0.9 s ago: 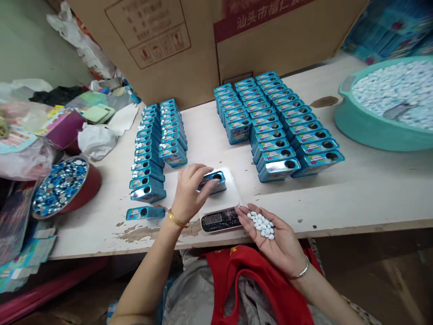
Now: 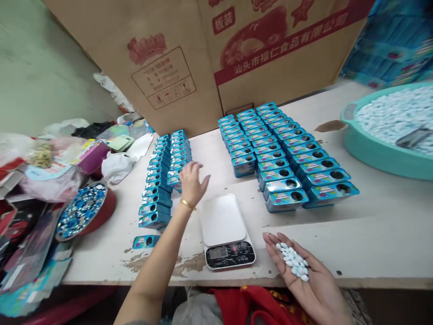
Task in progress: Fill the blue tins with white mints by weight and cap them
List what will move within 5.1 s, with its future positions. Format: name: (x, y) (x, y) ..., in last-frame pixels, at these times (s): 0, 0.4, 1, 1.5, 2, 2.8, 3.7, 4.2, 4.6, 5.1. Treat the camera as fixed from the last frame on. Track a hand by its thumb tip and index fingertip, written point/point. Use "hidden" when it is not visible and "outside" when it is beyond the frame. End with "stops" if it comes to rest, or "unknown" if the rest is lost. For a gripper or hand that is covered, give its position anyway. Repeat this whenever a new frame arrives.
blue tin: (175, 181) (188, 190) (218, 214) stops
handful of white mints: (294, 261) (288, 271) (285, 281) (291, 297) (271, 282) (257, 249) (275, 270) (249, 239) (259, 248) (287, 278)
left hand: (209, 176)/(204, 167) (191, 189)/(189, 190) (253, 254)/(251, 239) (286, 293)/(284, 290) (269, 277)/(269, 276) (233, 231)/(238, 224) (268, 266)/(270, 261) (229, 219)/(232, 222) (233, 225)/(240, 220) (275, 269)/(277, 262)
right hand: (287, 248)/(280, 234) (283, 255)/(274, 242) (281, 263)/(271, 254) (272, 265)/(262, 252) (259, 250)/(251, 243) (256, 235)/(248, 228) (264, 250)/(253, 240) (248, 226)/(242, 220) (260, 233)/(248, 223) (281, 262)/(271, 244)

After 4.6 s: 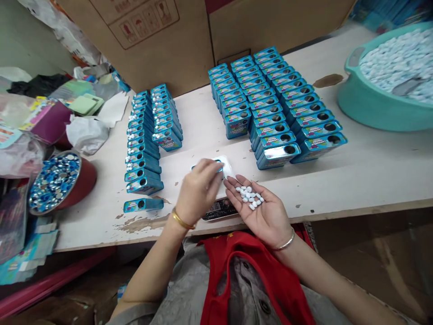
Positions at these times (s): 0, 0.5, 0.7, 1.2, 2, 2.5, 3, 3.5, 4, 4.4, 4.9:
blue tin: (214, 166) (214, 166) (214, 166) (214, 166) (212, 167) (238, 122) (240, 132) stops
blue tin: (166, 138) (166, 138) (166, 138) (166, 138) (166, 138) (166, 138) (167, 141) (216, 171) (209, 171) stops
handful of white mints: (250, 197) (271, 220) (269, 219) (256, 211) (267, 201) (277, 200) (266, 206) (267, 214) (276, 221) (273, 221) (240, 200)
left hand: (227, 177)/(234, 172) (262, 213)/(264, 208) (261, 214)/(263, 206) (243, 202)/(249, 202) (219, 170)/(216, 153) (243, 130)/(244, 112) (169, 142)/(167, 138) (216, 171)/(211, 168) (272, 220)/(271, 213) (265, 222)/(266, 212) (210, 183)/(195, 159)
right hand: (251, 185)/(241, 176) (267, 208)/(258, 195) (266, 208)/(257, 196) (254, 199)/(246, 190) (264, 190)/(258, 182) (275, 189)/(270, 180) (263, 196)/(257, 185) (264, 202)/(255, 193) (267, 206)/(257, 197) (265, 207)/(256, 197) (237, 190)/(229, 184)

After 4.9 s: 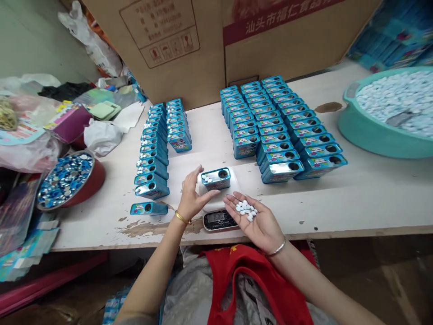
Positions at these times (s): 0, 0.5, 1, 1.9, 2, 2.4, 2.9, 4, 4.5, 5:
blue tin: (216, 179) (229, 177) (223, 181) (218, 186) (218, 186) (218, 186) (218, 186) (249, 149) (247, 154) (247, 154)
blue tin: (179, 141) (179, 141) (179, 141) (179, 141) (179, 141) (179, 141) (179, 141) (179, 141) (177, 126) (202, 158)
handful of white mints: (246, 209) (249, 193) (248, 194) (264, 217) (260, 221) (271, 227) (263, 220) (281, 208) (277, 208) (282, 205)
left hand: (218, 191)/(205, 167) (227, 185)/(240, 183) (222, 194)/(233, 188) (222, 205)/(214, 189) (242, 225)/(240, 210) (270, 232)/(269, 228) (265, 229)/(264, 228) (251, 154)/(248, 142) (195, 124)/(186, 127) (204, 163)/(199, 163)
right hand: (244, 200)/(237, 193) (246, 182)/(244, 174) (246, 182)/(245, 176) (264, 206)/(255, 199) (262, 209)/(253, 202) (265, 214)/(258, 206) (259, 211)/(252, 203) (281, 200)/(278, 192) (273, 193)/(274, 189) (286, 196)/(274, 191)

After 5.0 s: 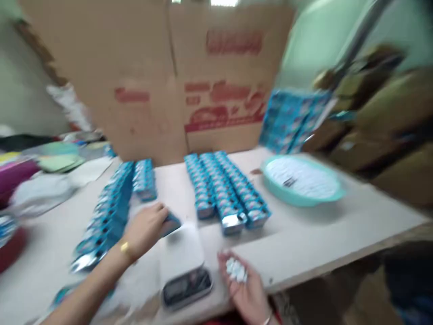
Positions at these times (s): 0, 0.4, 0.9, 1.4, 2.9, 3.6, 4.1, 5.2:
blue tin: (169, 223) (187, 254) (174, 264) stops
handful of white mints: (236, 270) (245, 294) (237, 304) (223, 303) (212, 284) (219, 290) (215, 293) (237, 291)
left hand: (170, 229)/(166, 229) (194, 254)/(191, 240) (177, 221)/(179, 226) (169, 230)/(168, 233) (175, 251)/(177, 251) (174, 252)/(175, 250) (180, 255)/(181, 256) (164, 277)/(166, 261)
right hand: (237, 259)/(229, 254) (244, 281)/(238, 271) (236, 290)/(230, 281) (221, 290)/(215, 282) (212, 273)/(205, 265) (217, 277)/(210, 268) (213, 280)/(206, 271) (236, 281)/(229, 269)

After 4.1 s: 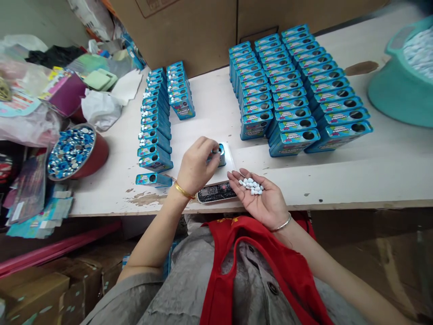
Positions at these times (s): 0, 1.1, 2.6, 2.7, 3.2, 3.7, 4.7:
blue tin: (183, 107) (183, 107) (187, 106) (198, 121) (209, 154) stops
handful of white mints: (252, 186) (271, 189) (268, 183) (269, 185) (270, 197) (270, 203) (249, 184)
left hand: (217, 153)/(219, 154) (203, 170)/(203, 158) (189, 108)/(186, 108) (199, 123)/(194, 122) (246, 176)/(244, 164) (264, 199)/(265, 196) (215, 147)/(217, 137)
right hand: (250, 177)/(244, 170) (271, 182)/(266, 173) (266, 177)/(261, 171) (267, 177)/(262, 171) (271, 185)/(260, 179) (265, 189)/(254, 180) (250, 172)/(241, 167)

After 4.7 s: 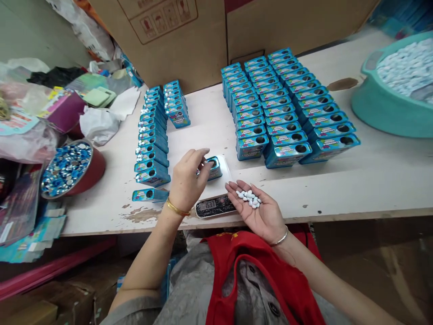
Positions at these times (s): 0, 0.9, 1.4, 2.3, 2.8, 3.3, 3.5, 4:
blue tin: (212, 168) (212, 168) (212, 168) (212, 168) (212, 168) (208, 166) (227, 158) (252, 157)
handful of white mints: (249, 199) (261, 200) (262, 200) (264, 201) (255, 200) (261, 200) (264, 196) (270, 196)
left hand: (214, 164)/(215, 154) (210, 191)/(201, 173) (215, 173)/(209, 152) (201, 173)/(194, 158) (246, 198)/(247, 197) (215, 173)/(207, 151) (231, 165)/(230, 151) (220, 116)/(214, 106)
right hand: (249, 187)/(240, 182) (261, 192)/(252, 183) (263, 191)/(254, 183) (265, 192)/(256, 183) (254, 188)/(243, 179) (258, 191)/(250, 182) (263, 187)/(257, 180) (265, 188)/(261, 180)

